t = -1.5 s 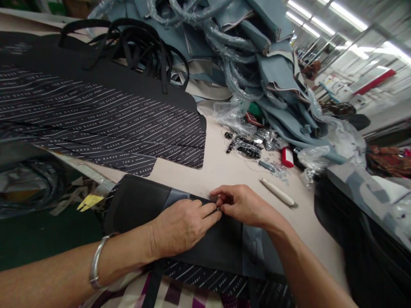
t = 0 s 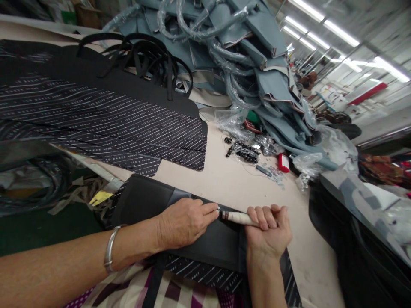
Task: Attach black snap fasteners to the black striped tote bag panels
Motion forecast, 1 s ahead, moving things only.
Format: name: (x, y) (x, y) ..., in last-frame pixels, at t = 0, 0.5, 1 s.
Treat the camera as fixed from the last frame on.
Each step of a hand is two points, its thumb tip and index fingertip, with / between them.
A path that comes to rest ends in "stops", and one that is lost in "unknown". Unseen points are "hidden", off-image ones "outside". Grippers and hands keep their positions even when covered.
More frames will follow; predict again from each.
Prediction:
white-handled hand tool: (247, 220) (244, 212) (236, 210)
right hand: (284, 203)/(276, 212) (280, 196)/(269, 203) (237, 185)/(228, 203)

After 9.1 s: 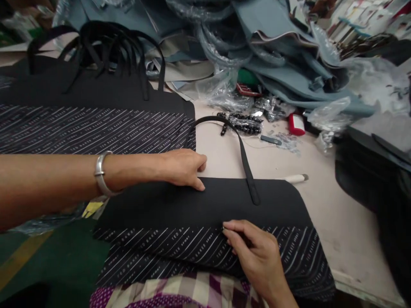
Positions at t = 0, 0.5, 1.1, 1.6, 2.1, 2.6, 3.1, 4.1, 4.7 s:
black snap fastener: (223, 227) (218, 231) (216, 228) (217, 228) (216, 225) (219, 220) (216, 218) (218, 221) (215, 220)
left hand: (202, 188)/(202, 171) (211, 190)/(210, 168) (213, 197)/(205, 186) unknown
right hand: (228, 231)/(222, 228) (224, 233)/(218, 233) (221, 230)/(216, 230) (222, 231)/(219, 229) (222, 225)/(220, 226) (224, 218)/(223, 217) (223, 217)/(221, 220) (223, 220)/(221, 226) (221, 217)/(224, 224)

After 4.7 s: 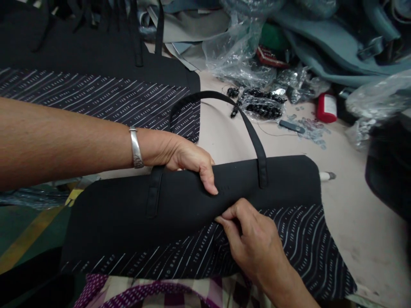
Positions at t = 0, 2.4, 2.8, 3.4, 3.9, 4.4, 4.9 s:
black striped tote bag panel: (202, 228) hidden hidden (203, 222) (196, 225) stops
small metal snap washer: hidden (317, 139) (328, 144) (268, 171) (220, 188) (218, 185) (218, 184)
right hand: (224, 216)/(228, 225) (321, 138)/(321, 137) (325, 138)/(327, 139) (266, 171)/(274, 163) (219, 188)/(230, 187) (223, 183)/(219, 182) (228, 178)/(208, 182)

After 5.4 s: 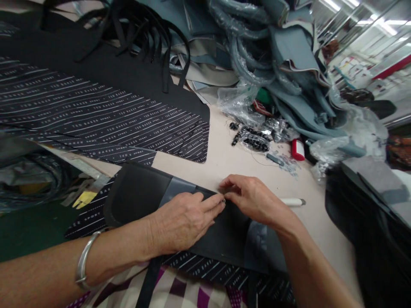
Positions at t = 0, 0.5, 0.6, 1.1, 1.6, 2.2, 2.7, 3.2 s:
white-handled hand tool: (288, 202) (290, 205) (308, 205) (251, 208) (246, 200) (245, 191) (209, 176) (241, 186)
left hand: (212, 221)/(224, 208) (212, 220)/(224, 209) (212, 220)/(223, 208) (212, 220)/(223, 208) (210, 221)/(222, 209) (210, 221)/(218, 209) (209, 219)/(210, 215) (208, 215)/(210, 208)
right hand: (233, 193)/(223, 190) (287, 207)/(287, 202) (305, 204)/(305, 199) (294, 190)/(286, 215) (277, 176)/(277, 204) (239, 164)/(249, 194) (192, 159)/(207, 180) (242, 162)/(251, 193)

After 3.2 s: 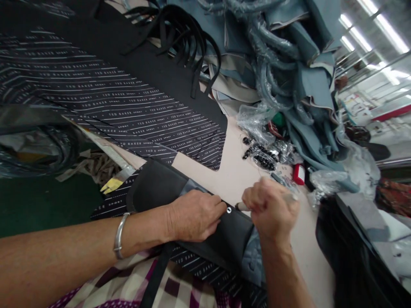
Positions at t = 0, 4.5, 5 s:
white-handled hand tool: (265, 202) hidden (283, 209)
black striped tote bag panel: (132, 101) (135, 93) (152, 97)
left hand: (217, 219)/(219, 213) (165, 65)/(161, 50) unknown

